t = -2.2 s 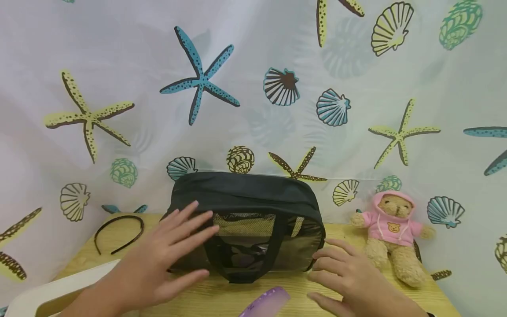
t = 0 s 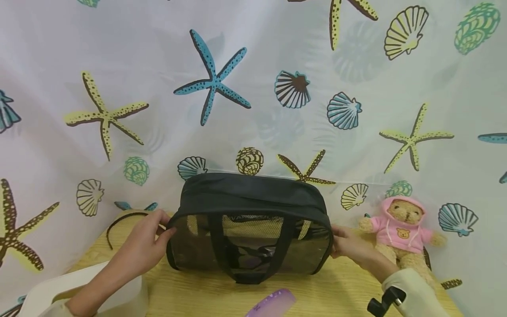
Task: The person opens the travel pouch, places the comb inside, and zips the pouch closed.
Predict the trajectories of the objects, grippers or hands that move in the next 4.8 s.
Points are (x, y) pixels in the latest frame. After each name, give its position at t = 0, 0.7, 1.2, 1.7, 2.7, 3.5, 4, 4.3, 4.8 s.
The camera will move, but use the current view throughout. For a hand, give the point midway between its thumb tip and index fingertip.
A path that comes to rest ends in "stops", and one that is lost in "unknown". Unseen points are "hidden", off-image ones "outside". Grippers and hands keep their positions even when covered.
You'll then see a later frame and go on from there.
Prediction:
right hand: (301, 230) (313, 223) (313, 217) (314, 213) (311, 205) (311, 204) (306, 202) stops

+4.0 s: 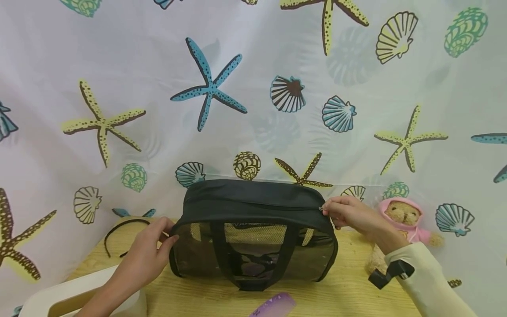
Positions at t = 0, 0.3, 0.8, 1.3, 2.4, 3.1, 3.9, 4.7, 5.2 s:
right hand: (303, 205) (303, 205) (301, 204) (299, 202) (289, 202) (284, 200) (269, 200) (259, 198) (250, 197)

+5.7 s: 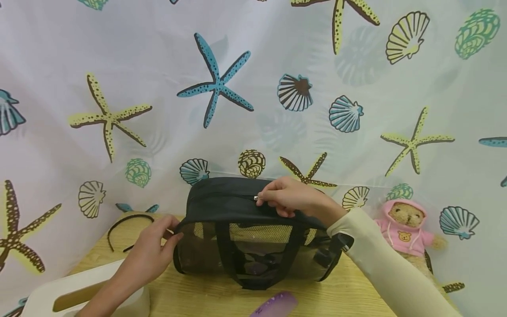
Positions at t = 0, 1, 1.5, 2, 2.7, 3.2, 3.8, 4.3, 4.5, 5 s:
left hand: (178, 226) (178, 227) (178, 227) (177, 227) (177, 228) (184, 217) (218, 195) (221, 196) stops
right hand: (245, 196) (219, 194) (207, 193) (196, 193) (194, 200) (211, 203) (224, 200) (233, 201) (244, 201) (269, 203)

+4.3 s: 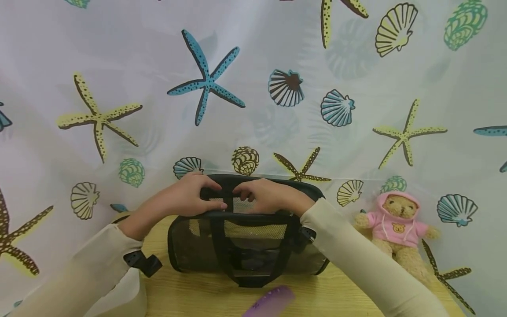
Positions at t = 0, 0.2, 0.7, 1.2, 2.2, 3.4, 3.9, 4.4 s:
right hand: (227, 198) (238, 198) (263, 199) (280, 200) (285, 208) (278, 289) (257, 293) (259, 300)

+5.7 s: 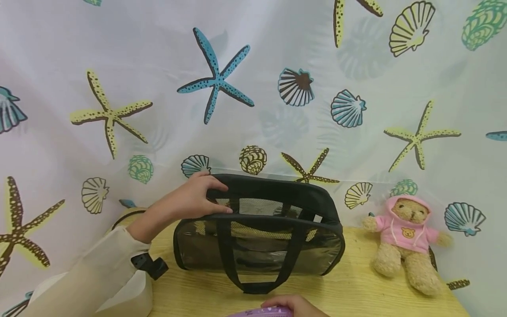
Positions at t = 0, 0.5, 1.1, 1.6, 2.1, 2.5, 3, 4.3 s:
purple comb: (261, 313) (263, 311) (270, 304) (285, 241) (282, 190) (277, 192) (266, 197) (261, 213)
right hand: (252, 298) (252, 295) (262, 284) (289, 226) (283, 183) (276, 184) (263, 189) (261, 196)

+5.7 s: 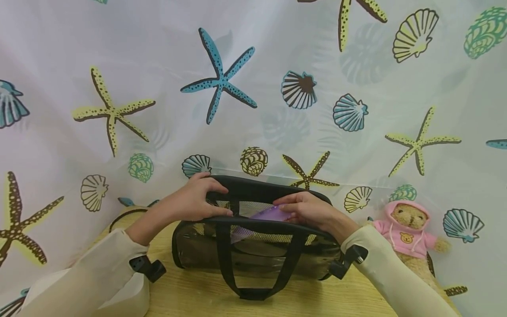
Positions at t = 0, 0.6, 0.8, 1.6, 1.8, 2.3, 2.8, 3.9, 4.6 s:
purple comb: (261, 221) (257, 228) (258, 237) (270, 263) stops
left hand: (220, 198) (220, 198) (220, 198) (220, 197) (216, 189) (193, 204) (187, 211) (185, 214) (186, 215)
right hand: (261, 201) (262, 204) (262, 205) (261, 199) (258, 199) (249, 195) (216, 198) (200, 197) (203, 193)

